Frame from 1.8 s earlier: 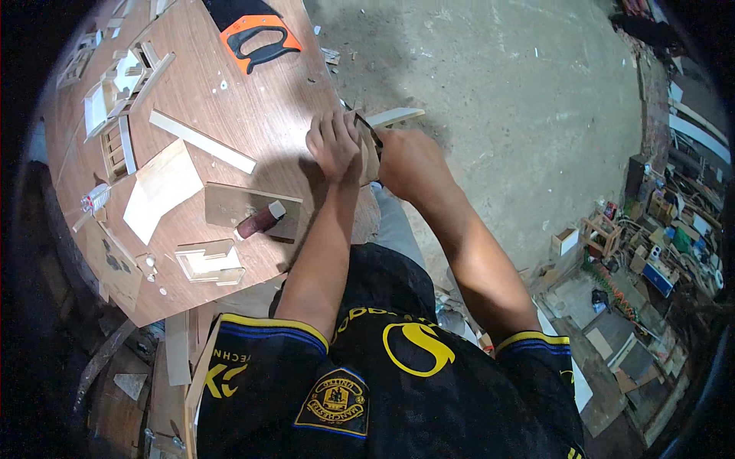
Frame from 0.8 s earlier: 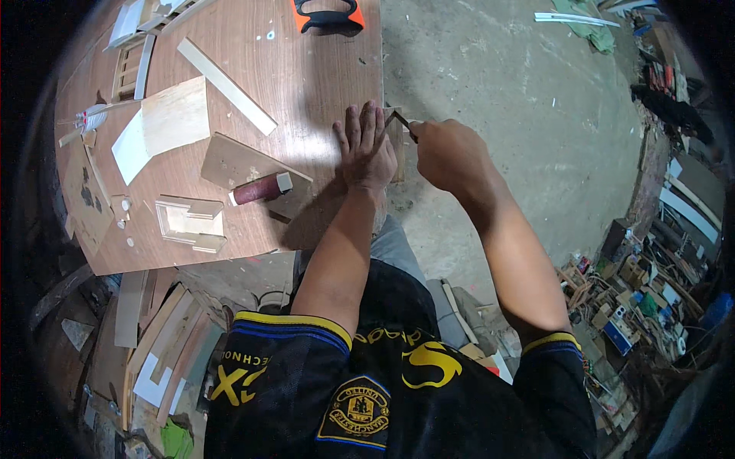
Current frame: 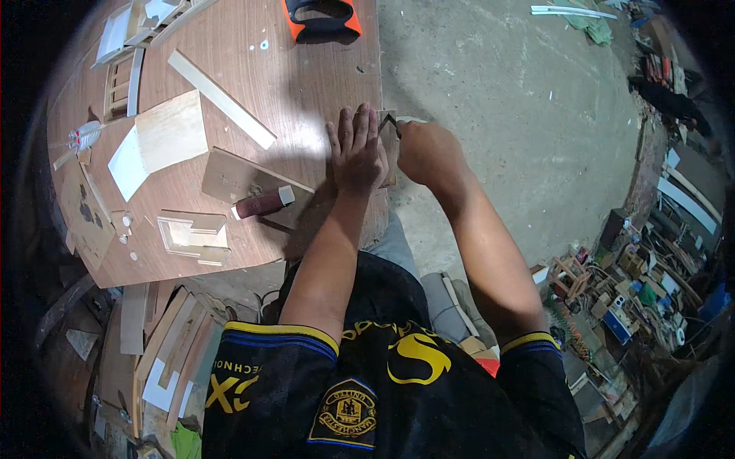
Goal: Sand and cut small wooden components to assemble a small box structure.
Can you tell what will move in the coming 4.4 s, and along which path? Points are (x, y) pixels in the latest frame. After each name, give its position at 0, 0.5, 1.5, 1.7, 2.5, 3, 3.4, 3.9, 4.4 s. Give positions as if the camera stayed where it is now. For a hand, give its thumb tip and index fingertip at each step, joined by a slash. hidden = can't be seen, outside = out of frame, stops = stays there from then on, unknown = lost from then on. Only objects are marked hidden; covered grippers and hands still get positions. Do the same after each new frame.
left hand: (379, 143)/(372, 110) (377, 143)/(371, 112) (369, 97)/(356, 91) (373, 89)/(365, 79) (375, 103)/(370, 91) stops
right hand: (401, 143)/(405, 144) (409, 142)/(404, 136) (398, 142)/(394, 137) (400, 137)/(396, 130) (400, 140)/(395, 135) (405, 140)/(396, 134) (403, 133)/(397, 135) (405, 124)/(400, 127) (403, 126)/(397, 127)

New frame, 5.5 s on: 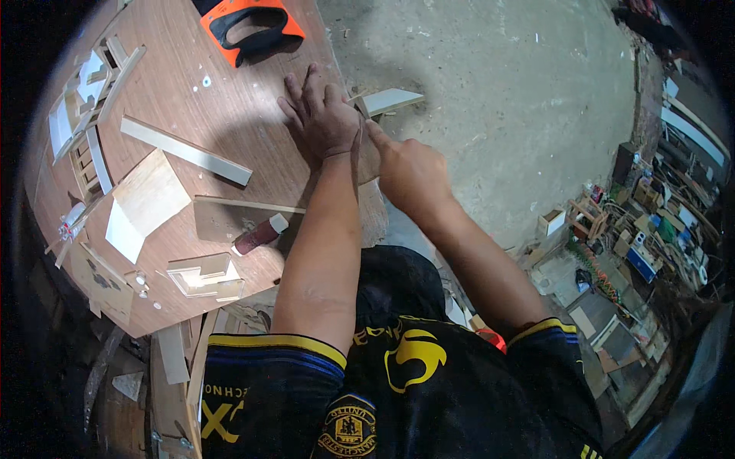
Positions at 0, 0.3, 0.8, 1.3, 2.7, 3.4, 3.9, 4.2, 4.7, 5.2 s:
small rectangular wooden board: (366, 146) (364, 143) (387, 159) (444, 312) (406, 373) (411, 313) (415, 292) (405, 282) (412, 274) (386, 274)
thin dark metal file with handle: (362, 112) (364, 113) (417, 130) (454, 256) (431, 318) (424, 325) (434, 326) (424, 309) (428, 288) (388, 266)
left hand: (340, 95)/(333, 88) (337, 93)/(332, 88) (364, 146)/(348, 118) (408, 312)/(452, 305) (387, 370)/(327, 428) (392, 321)/(380, 306) (389, 299)/(379, 282) (384, 284)/(361, 271) (398, 266)/(379, 264) (386, 273)/(361, 279)
right hand: (394, 155)/(375, 126) (392, 156)/(375, 127) (435, 204)/(438, 173) (480, 295)/(484, 287) (489, 317)/(476, 308) (484, 310)/(466, 314) (485, 319)/(466, 305) (474, 308)/(452, 290) (477, 288)/(458, 268) (459, 273)/(447, 254)

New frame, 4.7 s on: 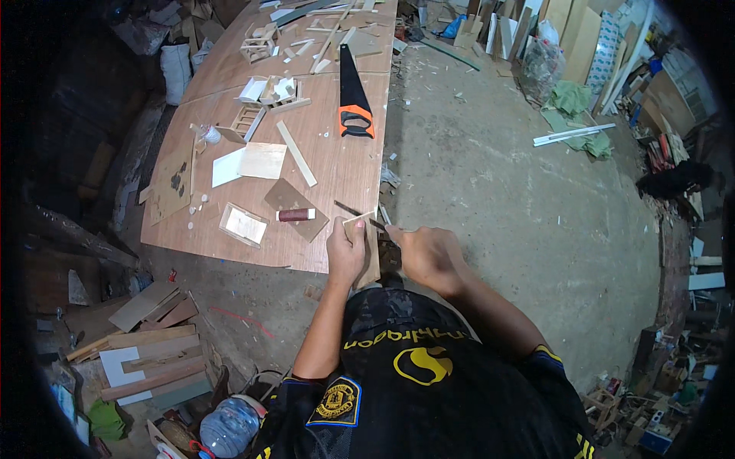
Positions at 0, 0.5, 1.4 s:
small rectangular wooden board: (367, 249) (352, 222) (303, 180)
thin dark metal file with handle: (370, 221) (356, 210) (353, 174)
left hand: (361, 221)/(352, 230) (352, 214)/(338, 221) (289, 181)/(294, 173)
right hand: (405, 249)/(394, 229) (396, 242)/(393, 230) (357, 247)/(357, 227)

